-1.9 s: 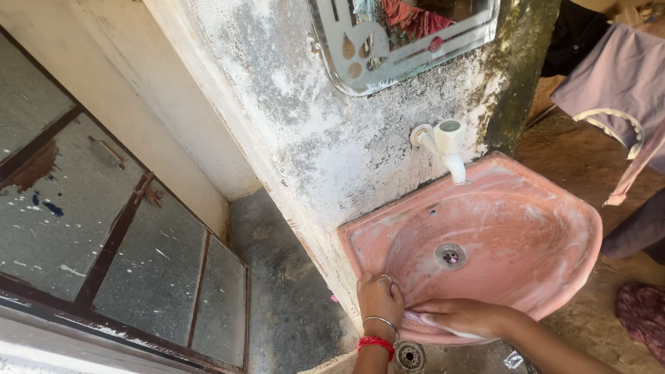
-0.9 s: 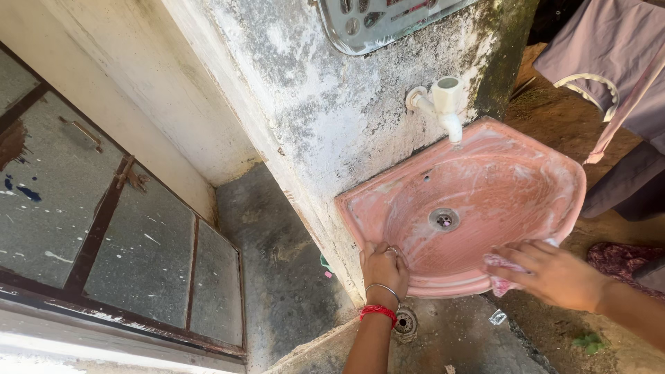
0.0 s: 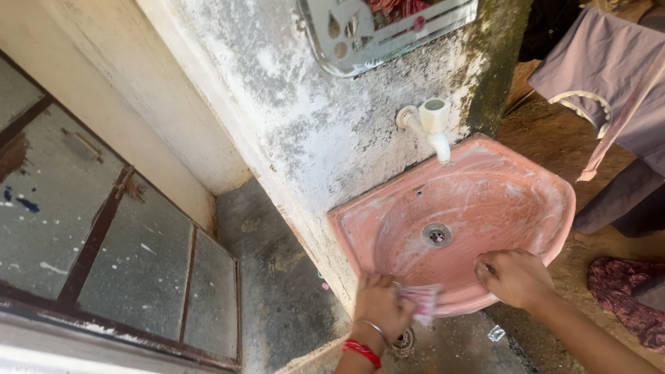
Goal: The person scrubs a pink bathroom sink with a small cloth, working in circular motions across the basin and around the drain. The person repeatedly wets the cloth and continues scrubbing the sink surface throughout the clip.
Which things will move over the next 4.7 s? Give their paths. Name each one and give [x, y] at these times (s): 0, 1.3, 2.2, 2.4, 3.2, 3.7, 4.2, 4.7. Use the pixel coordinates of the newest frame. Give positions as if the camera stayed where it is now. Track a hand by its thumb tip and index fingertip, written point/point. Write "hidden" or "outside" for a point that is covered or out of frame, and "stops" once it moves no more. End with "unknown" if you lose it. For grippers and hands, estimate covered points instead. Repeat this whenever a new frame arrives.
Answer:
small pink scrubbing cloth: [419, 302] [394, 289] [374, 241] [395, 276] [371, 244] [382, 260] [359, 236] [359, 234]
left hand: [408, 302]/[396, 297] [402, 291]/[409, 284] [388, 262]/[382, 231] [408, 282]/[393, 275] [382, 265]/[362, 233] [377, 266]/[367, 240] [378, 256]/[361, 248] [365, 257]/[360, 230]
right hand: [480, 266]/[486, 271] [476, 268]/[478, 267] [475, 264]/[477, 266] [473, 263]/[476, 267] [471, 266]/[473, 266] [476, 264]/[479, 266] [472, 262]/[475, 267] [458, 267]/[458, 266]

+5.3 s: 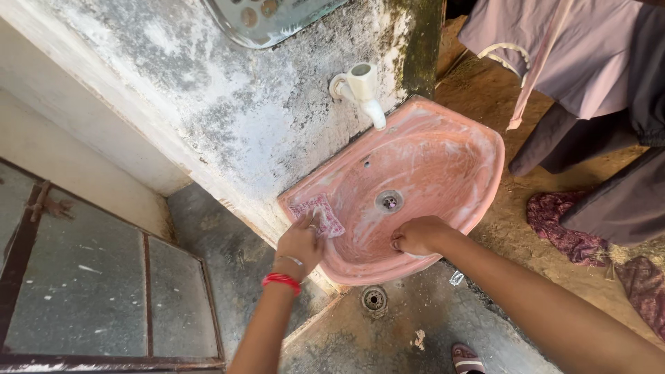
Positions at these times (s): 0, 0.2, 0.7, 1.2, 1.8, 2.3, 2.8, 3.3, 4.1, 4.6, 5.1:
small pink scrubbing cloth: [319, 216] [316, 216] [314, 217] [304, 230] [322, 240] [356, 281] [369, 265] [367, 258] [420, 208] [431, 209] [402, 241]
left hand: [323, 233]/[316, 212] [311, 239]/[311, 218] [294, 240]/[303, 230] [282, 232]/[282, 220] [292, 233]/[291, 217] [318, 238]/[320, 221] [339, 247]/[331, 219] [342, 246]/[332, 219] [339, 245]/[330, 216] [335, 245]/[327, 215] [334, 240]/[323, 210]
right hand: [395, 243]/[395, 242] [376, 249]/[368, 225] [321, 246]/[309, 223] [323, 245]/[300, 226] [344, 248]/[310, 241] [377, 279]/[348, 280] [367, 265]/[361, 252] [375, 265]/[365, 253] [419, 234]/[411, 213] [439, 230]/[422, 217] [401, 256]/[389, 253]

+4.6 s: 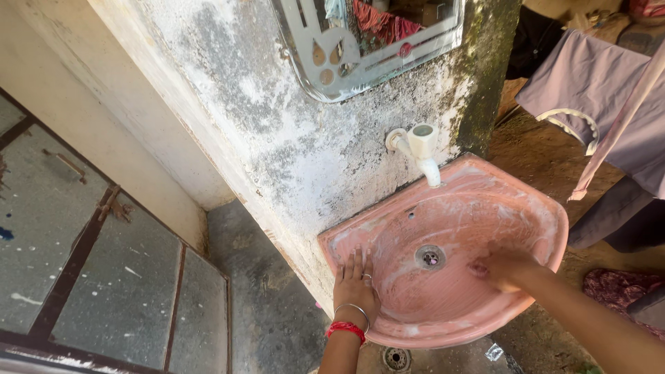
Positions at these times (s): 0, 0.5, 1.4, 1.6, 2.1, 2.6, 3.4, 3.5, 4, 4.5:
small pink scrubbing cloth: [479, 267] [444, 297] [368, 247] [388, 222] [402, 219] [382, 233] [416, 211] [461, 191] [457, 194] [473, 177]
left hand: [372, 286]/[367, 253] [371, 281]/[364, 248] [379, 278]/[346, 242] [380, 277]/[350, 243] [381, 275]/[356, 242] [381, 277]/[359, 242] [381, 273]/[357, 238] stops
right hand: [487, 293]/[468, 274] [442, 314]/[427, 306] [387, 263]/[364, 254] [400, 238]/[374, 225] [426, 231]/[390, 223] [411, 257]/[369, 232] [443, 220]/[408, 213] [461, 205]/[449, 191] [475, 213]/[459, 204] [499, 190]/[468, 180]

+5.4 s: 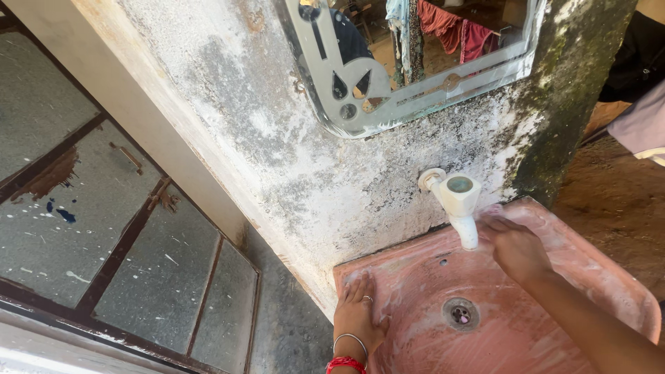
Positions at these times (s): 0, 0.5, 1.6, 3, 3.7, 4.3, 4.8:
small pink scrubbing cloth: [488, 221] [492, 220] [556, 229] [501, 225] [509, 221] [503, 225] [503, 214]
right hand: [503, 240]/[477, 220] [517, 234]/[487, 214] [567, 251]/[557, 224] [497, 250]/[486, 222] [517, 238]/[501, 212] [524, 247]/[494, 221] [512, 241]/[494, 210]

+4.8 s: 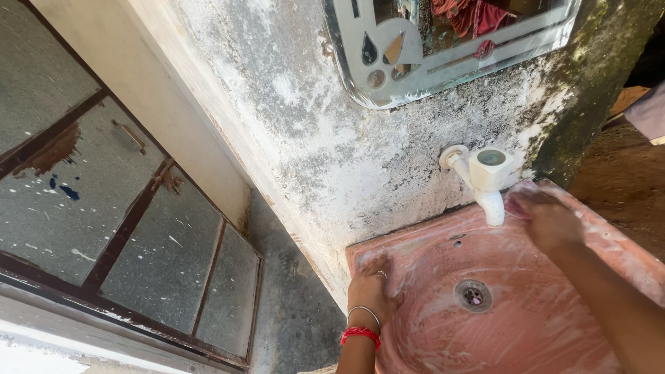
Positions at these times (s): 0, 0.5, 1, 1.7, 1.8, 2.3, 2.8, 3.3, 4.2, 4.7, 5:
small pink scrubbing cloth: [521, 198] [529, 203] [502, 230] [530, 214] [511, 225] [513, 217] [527, 217] [536, 211] [390, 267] [386, 275] [389, 256]
left hand: [401, 295]/[387, 262] [402, 297]/[389, 261] [401, 296]/[387, 262] [403, 296]/[389, 261] [403, 296]/[390, 262] [403, 295]/[390, 261] [406, 289]/[391, 258] [404, 288]/[389, 261] [362, 278]/[363, 261] [356, 258]/[360, 253] [363, 265]/[357, 253]
right hand: [529, 225]/[512, 194] [536, 223]/[517, 195] [528, 249]/[507, 223] [546, 244]/[532, 219] [537, 250]/[514, 224] [528, 240]/[522, 236] [555, 233]/[535, 221] [551, 224]/[532, 206] [399, 275]/[379, 265] [401, 302]/[372, 292] [413, 284]/[384, 257]

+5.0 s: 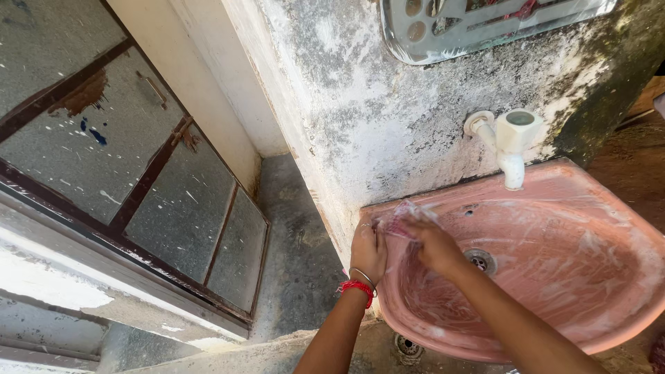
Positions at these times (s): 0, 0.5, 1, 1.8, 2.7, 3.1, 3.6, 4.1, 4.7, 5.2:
small pink scrubbing cloth: [403, 221] [398, 235] [375, 246] [374, 240] [375, 264] [369, 238] [366, 237] [366, 230] [384, 219] [382, 216]
left hand: [379, 225]/[374, 214] [381, 231]/[376, 225] [340, 225]/[348, 245] [350, 245]/[357, 258] [344, 240]/[352, 254] [350, 245]/[357, 260] [365, 256]/[362, 248] [358, 251]/[355, 240] stops
right hand: [425, 249]/[398, 222] [411, 253]/[393, 236] [387, 257]/[373, 244] [389, 252]/[362, 241] [389, 277]/[366, 275] [383, 253]/[357, 235] [379, 253]/[360, 225] [381, 245]/[364, 220] [393, 235]/[379, 210] [389, 231]/[380, 211]

